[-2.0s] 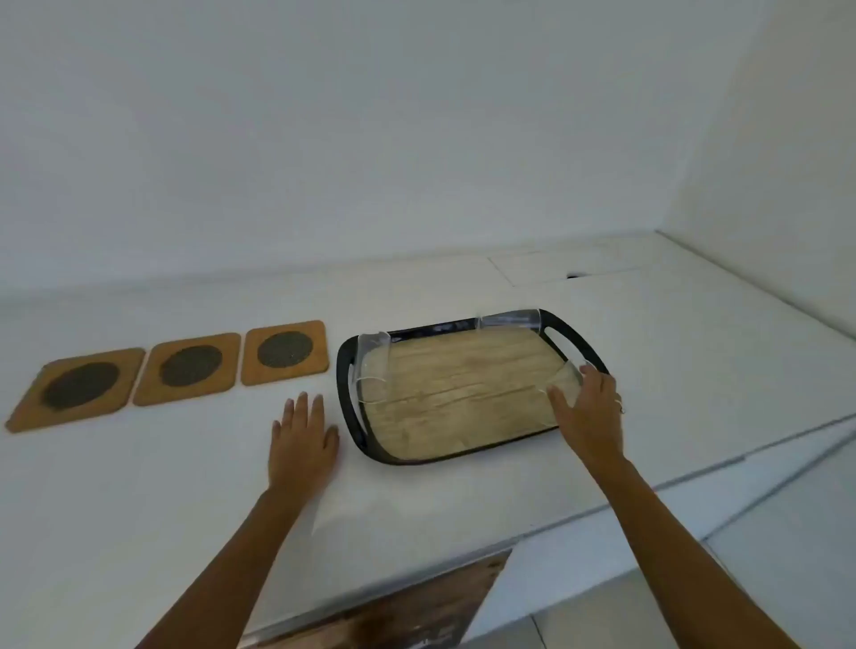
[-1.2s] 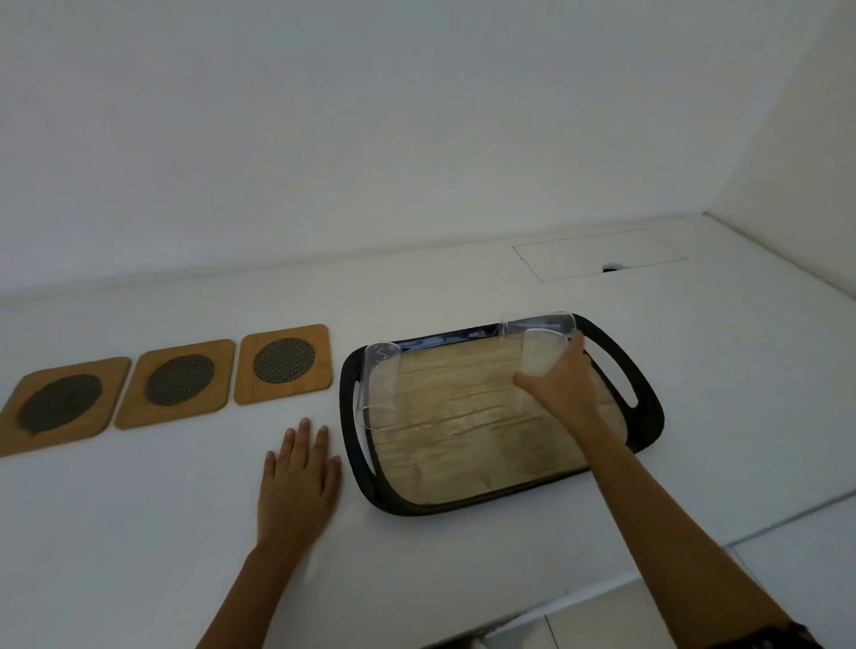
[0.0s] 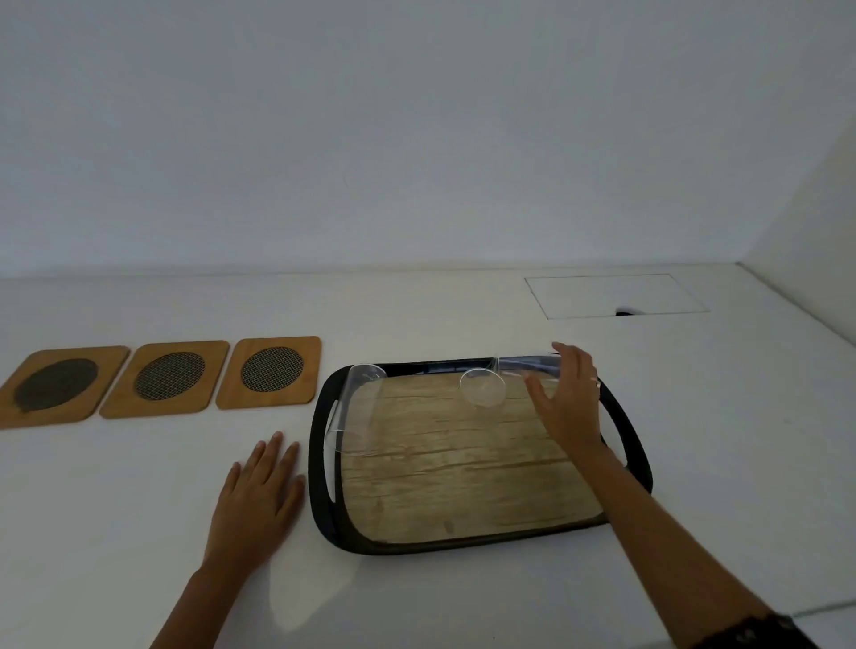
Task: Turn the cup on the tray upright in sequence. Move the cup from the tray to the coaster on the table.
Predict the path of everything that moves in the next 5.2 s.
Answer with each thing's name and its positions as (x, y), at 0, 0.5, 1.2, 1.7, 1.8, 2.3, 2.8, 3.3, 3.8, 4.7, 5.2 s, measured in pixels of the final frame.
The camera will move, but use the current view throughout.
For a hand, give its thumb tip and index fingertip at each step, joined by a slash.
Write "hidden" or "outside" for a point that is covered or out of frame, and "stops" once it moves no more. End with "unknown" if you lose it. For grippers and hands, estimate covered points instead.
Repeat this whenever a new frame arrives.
clear plastic cup: (530, 368) (519, 367) (576, 390) (569, 396) (568, 397) (568, 397) (568, 397) (568, 397) (568, 397) (569, 375) (411, 279)
clear plastic cup: (357, 405) (357, 405) (357, 405) (357, 405) (357, 405) (363, 405) (379, 378) (381, 399) stops
left hand: (301, 476)/(290, 441) (299, 478)/(289, 439) (299, 480)/(289, 439) (300, 478)/(291, 445) (293, 465)/(286, 442) (386, 393)/(346, 362) (400, 382)/(350, 336) (402, 427)/(363, 388) (394, 415)/(347, 377) (276, 467)/(252, 436) (270, 466)/(250, 438)
right hand: (528, 374)/(557, 347) (539, 384)/(523, 343) (537, 413)/(580, 392) (530, 427)/(581, 398) (533, 431)/(588, 408) (545, 476)/(561, 471) (548, 476)/(563, 470) (549, 474)/(563, 471) (540, 468)/(565, 458) (530, 394)/(570, 369) (372, 303)/(420, 264)

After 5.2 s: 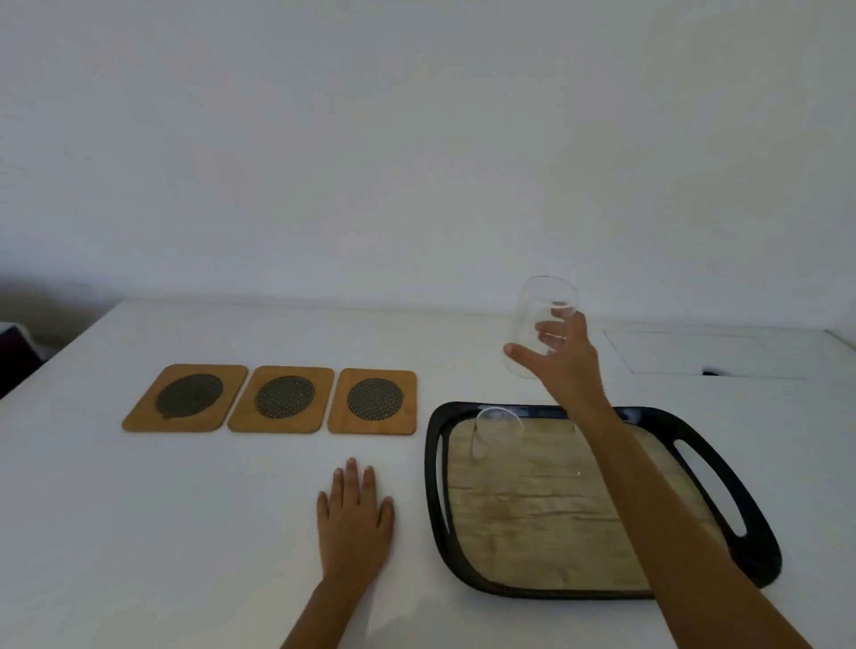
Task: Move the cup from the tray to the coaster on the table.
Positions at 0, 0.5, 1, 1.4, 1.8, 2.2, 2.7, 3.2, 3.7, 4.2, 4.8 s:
clear plastic cup: (540, 325) (299, 391) (210, 395) (183, 366) (187, 365) (171, 366) stops
clear plastic cup: (495, 435) (495, 435) (495, 435) (495, 435) (495, 435) (495, 435) (495, 435) (488, 434) (481, 416) (318, 353) (276, 370)
left hand: (386, 492)/(363, 463) (280, 421)/(270, 373) (215, 410)/(189, 371) (189, 366)/(157, 344) (191, 365)/(160, 343) (167, 374)/(124, 357) (221, 479)/(235, 445) (226, 483)/(233, 449) (222, 486)/(231, 451) (150, 479)/(182, 446) (163, 482)/(177, 444)
right hand: (506, 345)/(548, 311) (264, 425)/(287, 387) (223, 477)/(270, 429) (235, 481)/(271, 444) (238, 480)/(272, 445) (242, 475)/(271, 439) (374, 394)/(385, 377) (449, 423)/(485, 400) (449, 404)/(476, 380) (285, 340)/(312, 313) (240, 354)/(266, 330)

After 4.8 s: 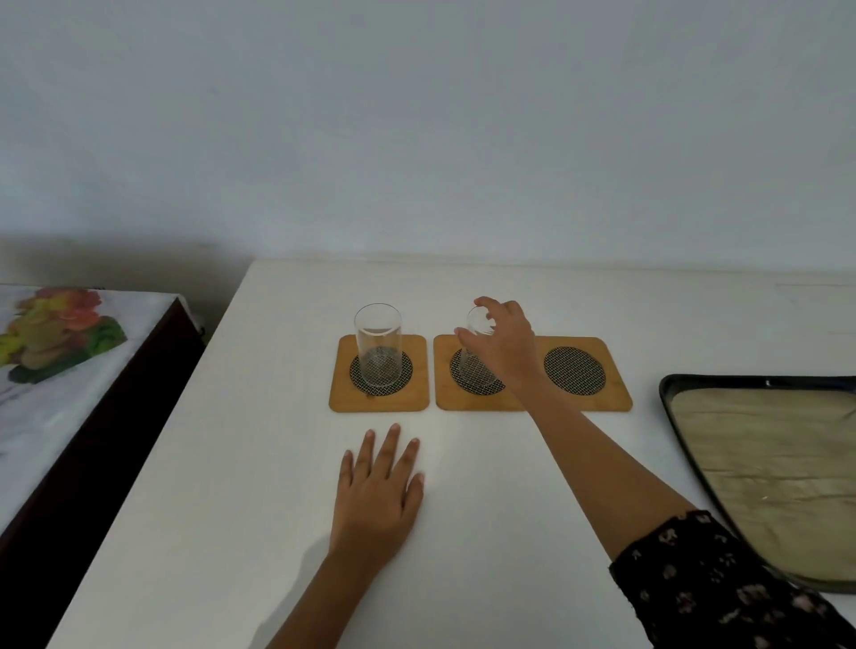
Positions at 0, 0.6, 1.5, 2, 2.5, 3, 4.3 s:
clear plastic cup: outside outside outside (783, 328) (608, 337) (605, 346) (612, 383)
left hand: (417, 473)/(410, 431) (411, 475)/(407, 443) (539, 479)/(522, 440) (544, 475)/(523, 438) (527, 471)/(522, 435) (525, 471)/(521, 435) (430, 617)/(405, 555)
right hand: (458, 331)/(475, 302) (510, 312)/(559, 270) outside (763, 318)/(815, 292) (585, 335)/(614, 301) (575, 341)/(616, 302) (625, 599)/(640, 544)

